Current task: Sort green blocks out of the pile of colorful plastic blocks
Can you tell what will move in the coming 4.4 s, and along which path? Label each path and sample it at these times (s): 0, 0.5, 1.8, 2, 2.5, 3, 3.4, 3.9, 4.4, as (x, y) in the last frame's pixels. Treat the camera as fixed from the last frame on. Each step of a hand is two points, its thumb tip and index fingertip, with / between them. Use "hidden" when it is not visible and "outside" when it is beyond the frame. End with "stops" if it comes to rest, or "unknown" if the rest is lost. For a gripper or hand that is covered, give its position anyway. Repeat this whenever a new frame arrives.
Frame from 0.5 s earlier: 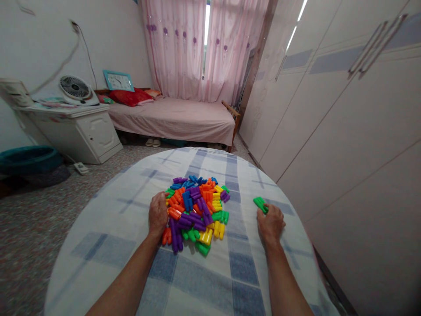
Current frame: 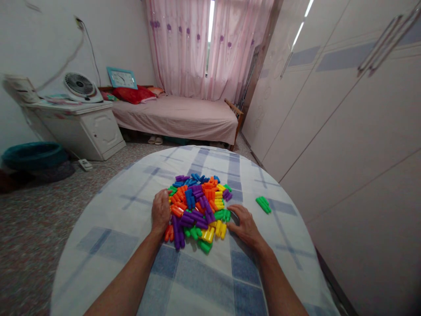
green plastic block: (226, 216) (251, 200) (261, 200) stops
green plastic block: (219, 214) (219, 214) (219, 216) (230, 207) (259, 210) stops
green plastic block: (228, 188) (228, 188) (228, 188) (228, 188) (228, 188) (228, 188) (228, 188) (227, 190) (258, 198)
right hand: (229, 222)/(227, 209) (251, 206)/(256, 199) (224, 219)/(219, 214) (235, 210)/(232, 208) (265, 212)/(260, 206) (250, 210)/(247, 207) (235, 196)/(233, 189) (227, 193)/(224, 186) (258, 200)/(255, 194)

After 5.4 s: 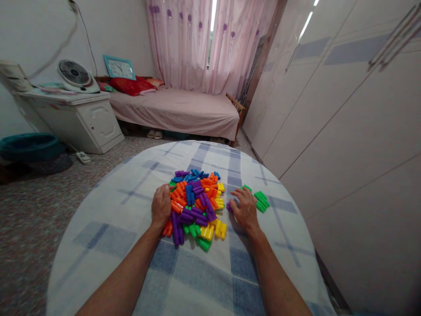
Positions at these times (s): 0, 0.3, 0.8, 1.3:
green plastic block: hidden hidden (228, 199) (259, 198)
right hand: (233, 200)/(231, 194) (223, 211)/(221, 200) (230, 204)/(228, 197) (259, 199)/(261, 192)

